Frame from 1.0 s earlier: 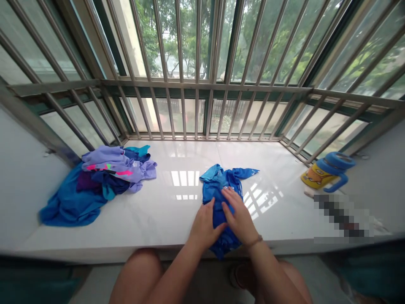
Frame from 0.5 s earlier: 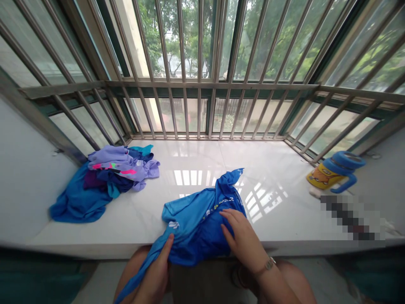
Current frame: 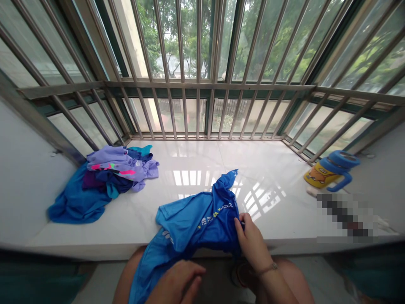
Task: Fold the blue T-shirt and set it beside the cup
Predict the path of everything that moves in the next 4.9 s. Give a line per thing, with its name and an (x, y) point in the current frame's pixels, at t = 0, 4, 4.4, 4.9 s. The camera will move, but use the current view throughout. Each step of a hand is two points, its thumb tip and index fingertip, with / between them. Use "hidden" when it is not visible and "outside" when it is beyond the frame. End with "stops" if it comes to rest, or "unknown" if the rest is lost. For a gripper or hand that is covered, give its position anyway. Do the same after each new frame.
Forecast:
blue Yantai Marathon T-shirt: (196, 226) (213, 244) (208, 211) (210, 213)
left hand: (201, 277)/(211, 267) (140, 179)/(141, 184) (194, 173)/(193, 167) (179, 186)/(175, 178)
right hand: (236, 218)/(238, 224) (288, 189)/(288, 193) (227, 173)/(227, 168) (238, 187)/(241, 179)

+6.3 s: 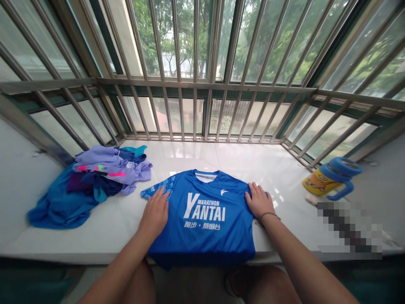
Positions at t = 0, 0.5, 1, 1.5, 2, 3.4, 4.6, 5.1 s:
left hand: (166, 202)/(170, 193) (149, 199)/(143, 194) (157, 183)/(153, 184) (141, 194)/(142, 187) (151, 203)/(141, 217) (183, 184)/(180, 174) (200, 171)/(198, 164) (223, 173)/(219, 163)
right hand: (246, 192)/(249, 184) (246, 192)/(249, 184) (246, 191)/(249, 184) (246, 191)/(249, 184) (246, 191)/(249, 184) (246, 191)/(248, 183) (241, 179)/(244, 172) (242, 179)/(243, 172)

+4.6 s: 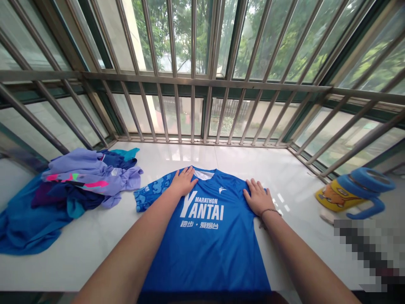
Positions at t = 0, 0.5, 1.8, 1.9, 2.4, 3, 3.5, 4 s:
left hand: (197, 179)/(196, 169) (223, 181)/(218, 170) (132, 200)/(128, 191) (132, 199)/(129, 190) (132, 200)/(129, 191) (132, 200)/(128, 191) (132, 200)/(129, 191) (126, 272)/(131, 279)
right hand: (244, 189)/(246, 180) (244, 189)/(246, 180) (258, 189)/(262, 189) (255, 188)/(260, 186) (232, 211)/(228, 201) (248, 216)/(248, 215) (255, 209)/(254, 209) outside

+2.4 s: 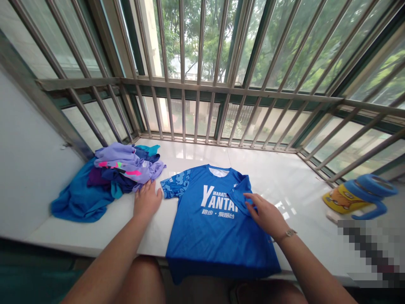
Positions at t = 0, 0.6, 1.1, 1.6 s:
left hand: (158, 189)/(154, 181) (159, 189)/(154, 182) (159, 189)/(154, 182) (161, 243)/(163, 250)
right hand: (247, 204)/(243, 196) (260, 211)/(260, 210) (266, 205)/(265, 206) (281, 286)/(279, 292)

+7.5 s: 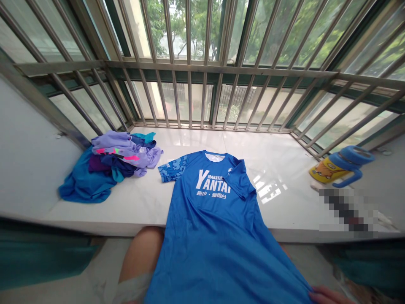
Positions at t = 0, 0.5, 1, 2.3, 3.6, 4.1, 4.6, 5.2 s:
blue Yantai Marathon T-shirt: hidden (210, 231) (210, 220) (214, 199) (215, 199) (213, 198) (215, 199) (212, 202)

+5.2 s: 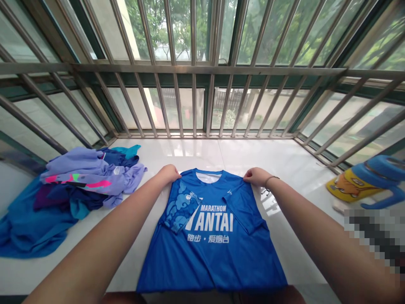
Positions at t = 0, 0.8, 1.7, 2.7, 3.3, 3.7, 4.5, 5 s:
blue Yantai Marathon T-shirt: (209, 233) (213, 218) (216, 231) (217, 211) (217, 218) (214, 219) (214, 216) (237, 217)
left hand: (180, 177)/(177, 179) (171, 159)/(173, 157) (179, 186)/(177, 185) (173, 210)/(173, 211) (165, 237)/(169, 237) (175, 234)/(179, 228) (161, 201)/(158, 192) (159, 201)/(159, 199)
right hand: (244, 180)/(245, 181) (255, 157)/(256, 158) (241, 182)/(240, 183) (268, 198)/(264, 196) (280, 239)/(266, 233) (256, 233)/(252, 228) (260, 221)/(272, 229) (286, 209)/(289, 215)

